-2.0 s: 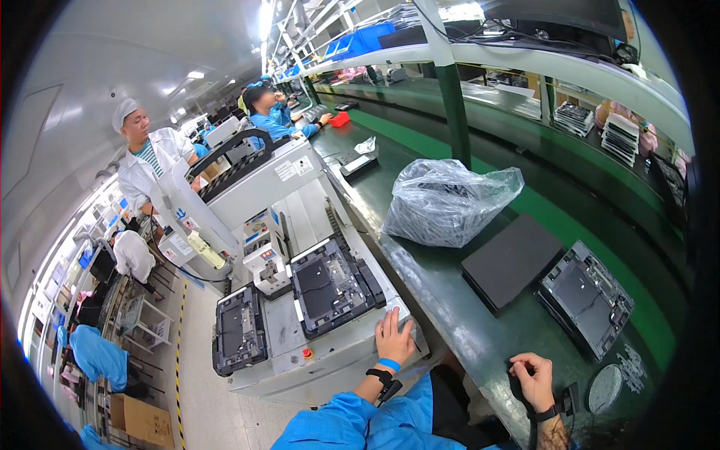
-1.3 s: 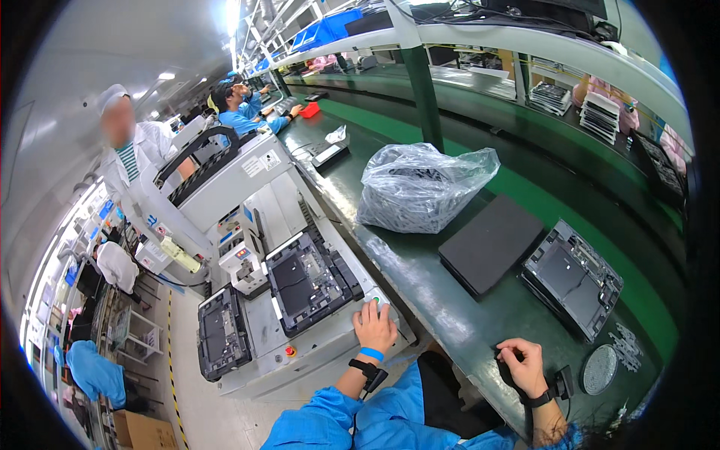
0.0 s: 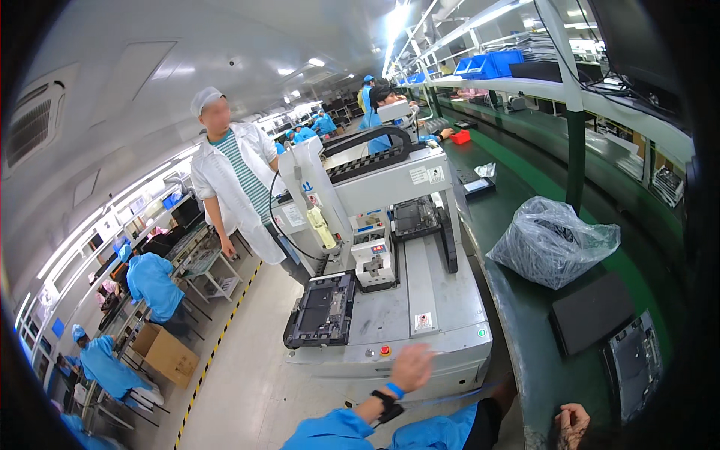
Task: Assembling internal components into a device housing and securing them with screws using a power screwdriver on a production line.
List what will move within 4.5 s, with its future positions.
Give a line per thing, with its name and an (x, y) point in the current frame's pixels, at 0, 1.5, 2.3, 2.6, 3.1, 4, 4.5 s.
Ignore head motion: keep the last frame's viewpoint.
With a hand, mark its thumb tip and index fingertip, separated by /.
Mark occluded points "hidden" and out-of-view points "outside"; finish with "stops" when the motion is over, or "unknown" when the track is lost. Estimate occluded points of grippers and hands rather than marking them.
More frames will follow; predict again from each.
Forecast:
left hand: (428, 366)/(434, 351) (274, 351)/(278, 353) (276, 350)/(280, 352) (272, 352)/(276, 355) (287, 365)/(288, 367) (475, 351)/(483, 333) (471, 352)/(482, 331)
right hand: (572, 410)/(566, 403) (560, 417)/(557, 415) stops

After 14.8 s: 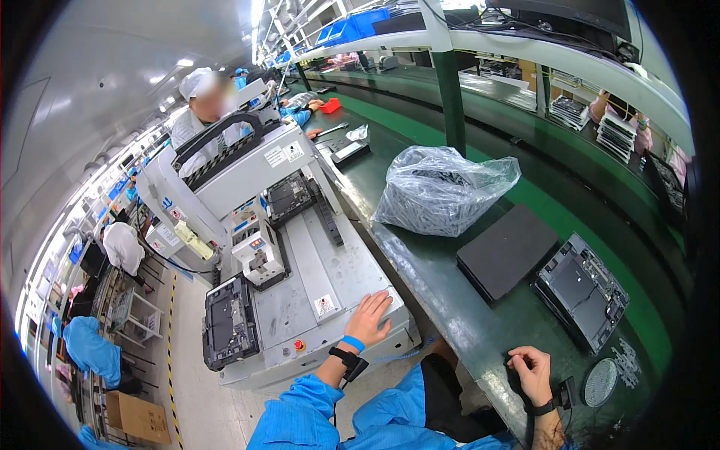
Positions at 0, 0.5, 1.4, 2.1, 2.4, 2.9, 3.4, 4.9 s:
left hand: (389, 321)/(391, 299) (389, 321)/(389, 296) (389, 322)/(390, 300) (389, 322)/(390, 300) (389, 322)/(391, 300) (388, 322)/(389, 300) (376, 325)/(377, 300) (378, 322)/(375, 301)

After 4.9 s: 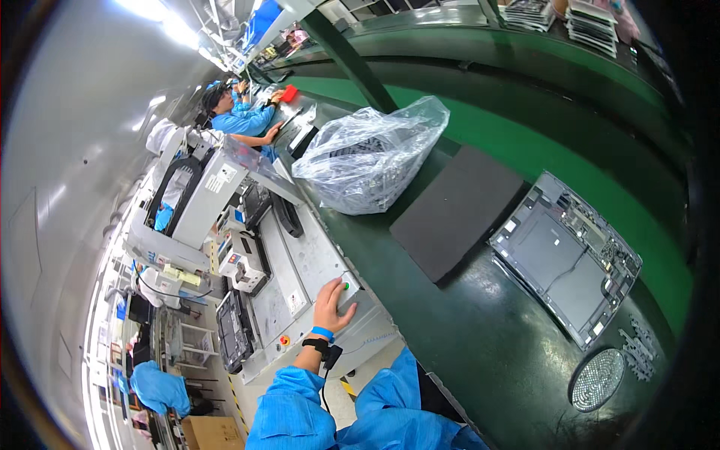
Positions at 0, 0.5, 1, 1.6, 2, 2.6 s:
open device housing with circuit boards: hidden hidden (586, 386) (544, 363) (536, 368) (526, 371)
left hand: (353, 303)/(343, 284) (362, 301)/(351, 280) (368, 298)/(358, 277) stops

